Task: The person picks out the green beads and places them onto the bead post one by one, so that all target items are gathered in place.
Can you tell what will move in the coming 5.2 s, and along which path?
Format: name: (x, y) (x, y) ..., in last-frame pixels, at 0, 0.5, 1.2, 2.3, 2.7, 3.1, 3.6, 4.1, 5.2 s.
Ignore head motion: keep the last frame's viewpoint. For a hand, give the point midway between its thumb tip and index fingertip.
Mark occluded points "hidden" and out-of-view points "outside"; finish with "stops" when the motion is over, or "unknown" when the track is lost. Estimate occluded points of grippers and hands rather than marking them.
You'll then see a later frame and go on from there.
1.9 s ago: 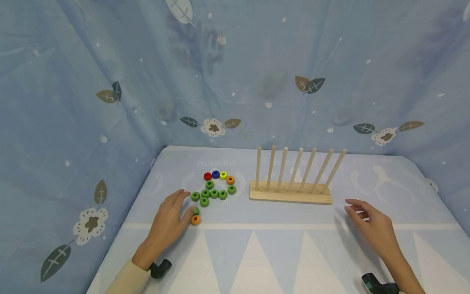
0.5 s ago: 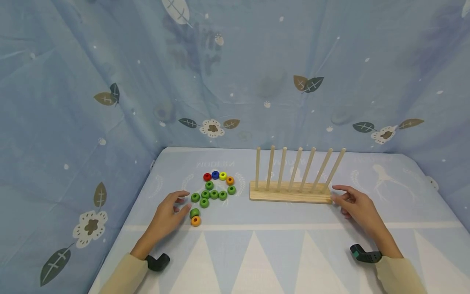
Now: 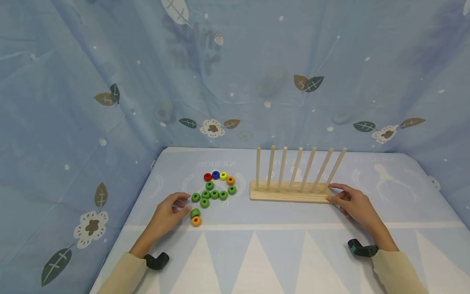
green bead: (195, 212) (195, 212) (195, 212) (189, 212) (188, 209) (189, 208) (192, 203) (195, 202) (203, 197)
left hand: (187, 203) (189, 207) (195, 211) (190, 213) (188, 210) (189, 209) (192, 204) (195, 204) (204, 198)

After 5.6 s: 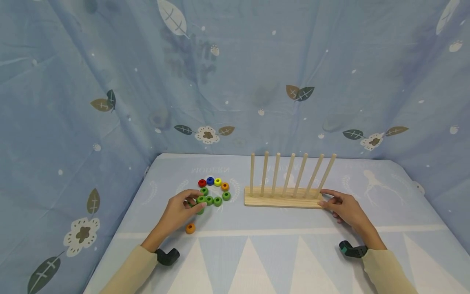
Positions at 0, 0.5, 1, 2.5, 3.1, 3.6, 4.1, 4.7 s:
green bead: (202, 199) (205, 196) (210, 192) (223, 178) (229, 172) (232, 167) (233, 160) (240, 154)
left hand: (202, 201) (206, 197) (210, 192) (224, 178) (230, 172) (232, 167) (234, 161) (241, 155)

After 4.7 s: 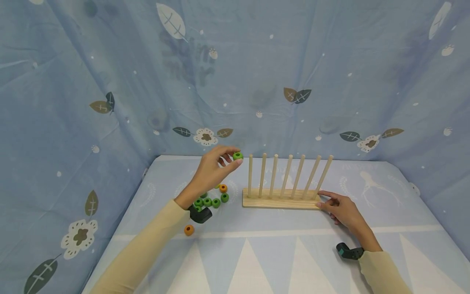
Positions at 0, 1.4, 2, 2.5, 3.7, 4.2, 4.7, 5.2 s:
green bead: (238, 156) (250, 152) (249, 196) stops
left hand: (239, 157) (250, 152) (252, 153) (247, 156) (231, 167) (224, 174) (218, 179) (211, 185)

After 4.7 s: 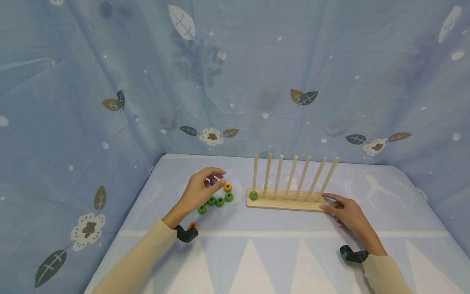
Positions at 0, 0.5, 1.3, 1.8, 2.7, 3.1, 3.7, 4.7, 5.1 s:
left hand: (223, 178) (217, 184) (206, 190) (202, 192) (194, 196) (191, 198) (191, 202) stops

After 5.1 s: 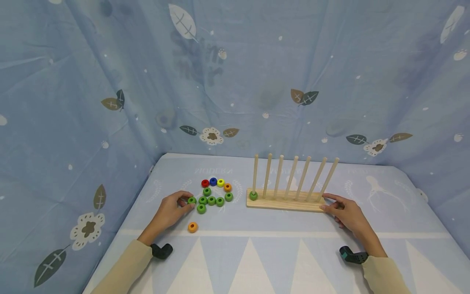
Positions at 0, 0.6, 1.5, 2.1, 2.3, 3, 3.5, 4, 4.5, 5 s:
green bead: (192, 201) (192, 198) (196, 195) (199, 194) (200, 193) (205, 191) (208, 190) (211, 187) (214, 184) (218, 182)
left hand: (191, 202) (191, 199) (194, 196) (198, 195) (199, 194) (203, 191) (207, 189) (210, 188) (214, 186) (218, 183)

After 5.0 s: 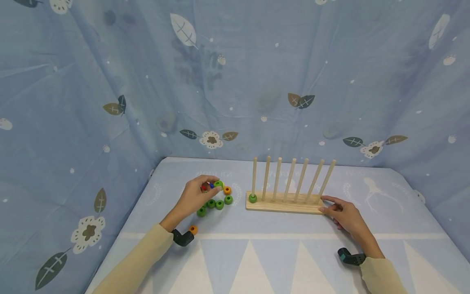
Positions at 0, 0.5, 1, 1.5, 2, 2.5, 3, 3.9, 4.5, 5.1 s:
green bead: (218, 185) (222, 180) (225, 176) (229, 172) (233, 167) (238, 162) (242, 158) (249, 155) (253, 154) (255, 156)
left hand: (217, 185) (221, 182) (225, 177) (229, 173) (233, 168) (237, 163) (242, 159) (249, 156) (253, 156) (255, 157)

